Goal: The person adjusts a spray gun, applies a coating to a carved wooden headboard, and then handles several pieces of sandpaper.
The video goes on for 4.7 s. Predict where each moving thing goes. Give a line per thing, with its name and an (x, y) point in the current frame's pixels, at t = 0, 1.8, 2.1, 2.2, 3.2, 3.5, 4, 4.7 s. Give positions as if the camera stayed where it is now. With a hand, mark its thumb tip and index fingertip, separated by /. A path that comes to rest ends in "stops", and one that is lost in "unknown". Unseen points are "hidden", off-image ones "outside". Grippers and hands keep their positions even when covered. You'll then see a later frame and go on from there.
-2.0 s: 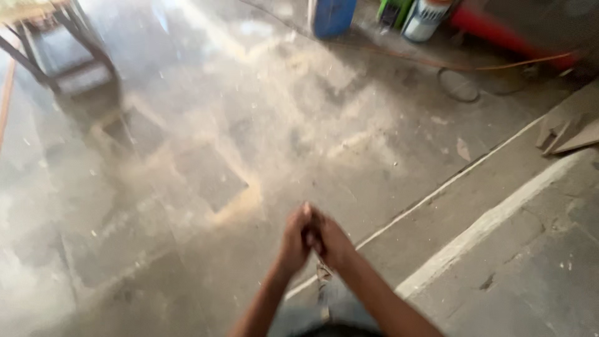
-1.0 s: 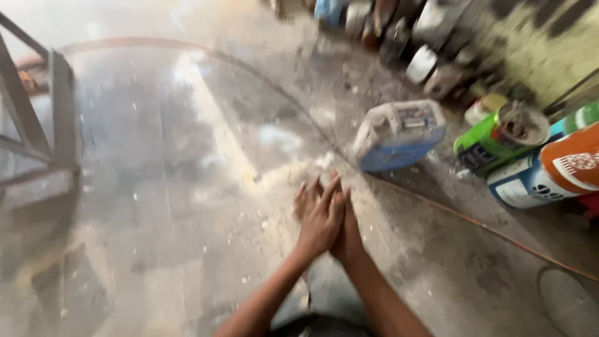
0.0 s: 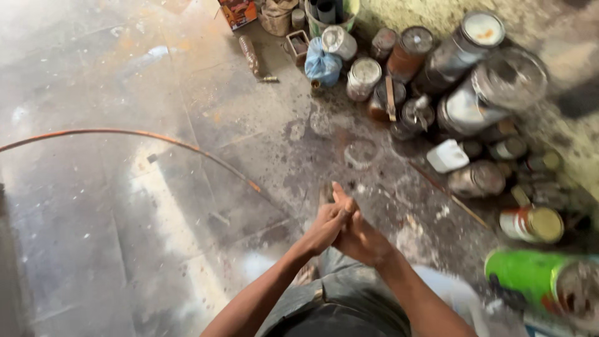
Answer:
red sandpaper roll with green backing: hidden (346, 14) outside outside outside outside outside outside
left hand: (353, 202)/(353, 214) outside outside outside outside outside outside outside
right hand: (360, 210)/(335, 188) (350, 11)/(349, 10) (345, 2)/(346, 1) outside outside outside outside outside

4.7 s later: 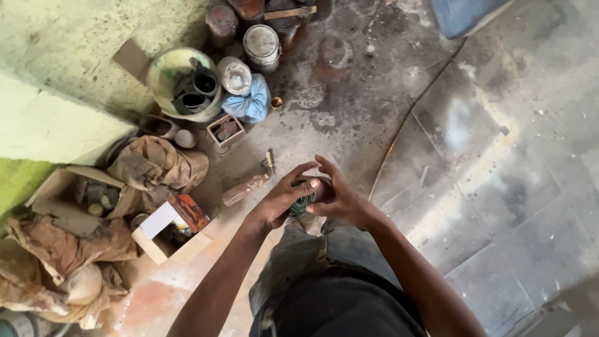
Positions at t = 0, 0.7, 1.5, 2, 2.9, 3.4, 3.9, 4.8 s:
red sandpaper roll with green backing: (307, 195) (368, 198) (385, 225) (381, 231) (338, 232) (332, 216) (353, 140) (364, 130)
left hand: (316, 185)/(318, 166) (383, 189)/(374, 172) (376, 188)/(378, 199) (378, 216)/(373, 211) (342, 213)/(343, 212) (339, 195)/(343, 200) (344, 136)/(341, 130) (361, 107)/(364, 111)
right hand: (310, 212)/(319, 156) (376, 221)/(381, 176) (413, 247)/(406, 185) (425, 251)/(397, 213) (351, 219)/(347, 214) (344, 198)/(347, 204) (362, 137)/(365, 131) (368, 98)/(370, 103)

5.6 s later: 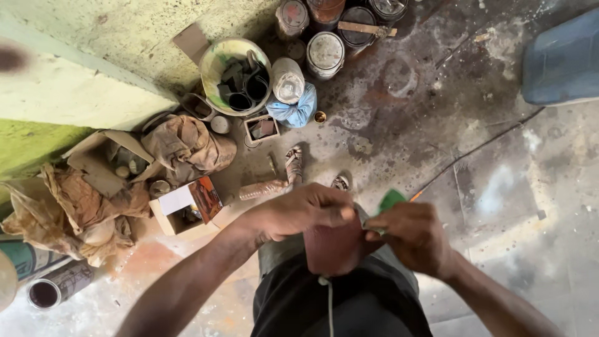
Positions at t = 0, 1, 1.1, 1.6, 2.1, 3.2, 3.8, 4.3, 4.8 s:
red sandpaper roll with green backing: (332, 242) (265, 157) (266, 153) (178, 106) (215, 79) hidden hidden hidden hidden
small piece of red sandpaper: hidden (311, 136) (313, 131) (465, 37) (354, 133) (527, 174) outside outside outside
left hand: (355, 218)/(358, 224) (264, 124)/(277, 135) (263, 119)/(274, 131) (149, 89)/(167, 96) (219, 96)/(211, 102) (531, 172)/(526, 156) outside outside outside
right hand: (367, 233)/(372, 226) (312, 132)/(296, 127) (308, 129)/(299, 124) (453, 41)/(445, 36) (363, 123)/(362, 117) (534, 182)/(532, 173) outside outside outside

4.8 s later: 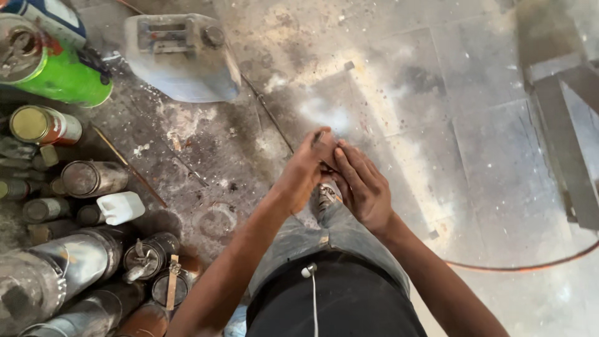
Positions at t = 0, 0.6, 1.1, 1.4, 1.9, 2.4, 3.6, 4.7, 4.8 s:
small piece of red sandpaper: (327, 150) (392, 172) (508, 189) (582, 184) outside outside outside outside outside
left hand: (323, 139)/(331, 130) (384, 171)/(396, 145) (507, 194)/(493, 177) (578, 193)/(558, 189) outside outside outside outside outside
right hand: (332, 174)/(338, 148) (398, 180)/(395, 170) (508, 191)/(506, 181) (590, 197)/(573, 183) outside/(596, 146) outside outside outside outside

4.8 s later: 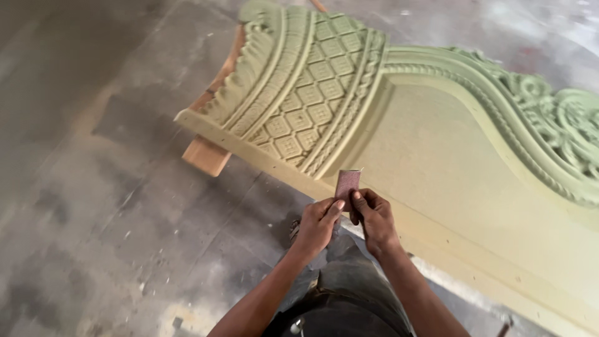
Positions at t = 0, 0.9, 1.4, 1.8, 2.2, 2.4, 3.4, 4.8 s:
small piece of red sandpaper: (347, 189) (319, 124) hidden hidden hidden hidden hidden hidden
left hand: (341, 202)/(341, 218) (293, 240)/(296, 234) outside outside outside outside outside outside
right hand: (356, 193)/(351, 198) (318, 177)/(317, 164) outside outside outside outside outside outside

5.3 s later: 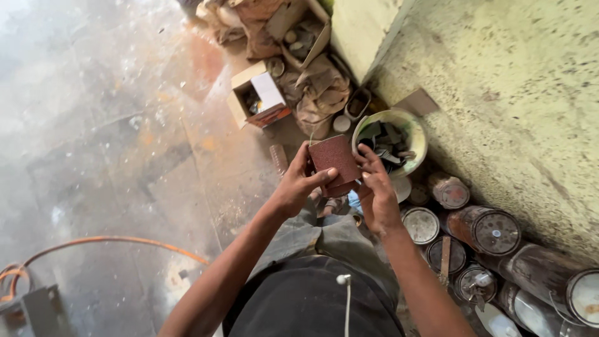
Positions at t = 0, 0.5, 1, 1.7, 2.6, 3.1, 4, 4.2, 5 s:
red sandpaper roll with green backing: (333, 165) (318, 184) (226, 253) outside outside outside outside outside outside
left hand: (334, 172)/(328, 149) (310, 185)/(299, 163) (222, 266)/(229, 219) outside outside outside outside outside outside
right hand: (366, 171)/(361, 144) (346, 173)/(322, 173) (245, 229)/(242, 205) outside outside outside outside outside outside

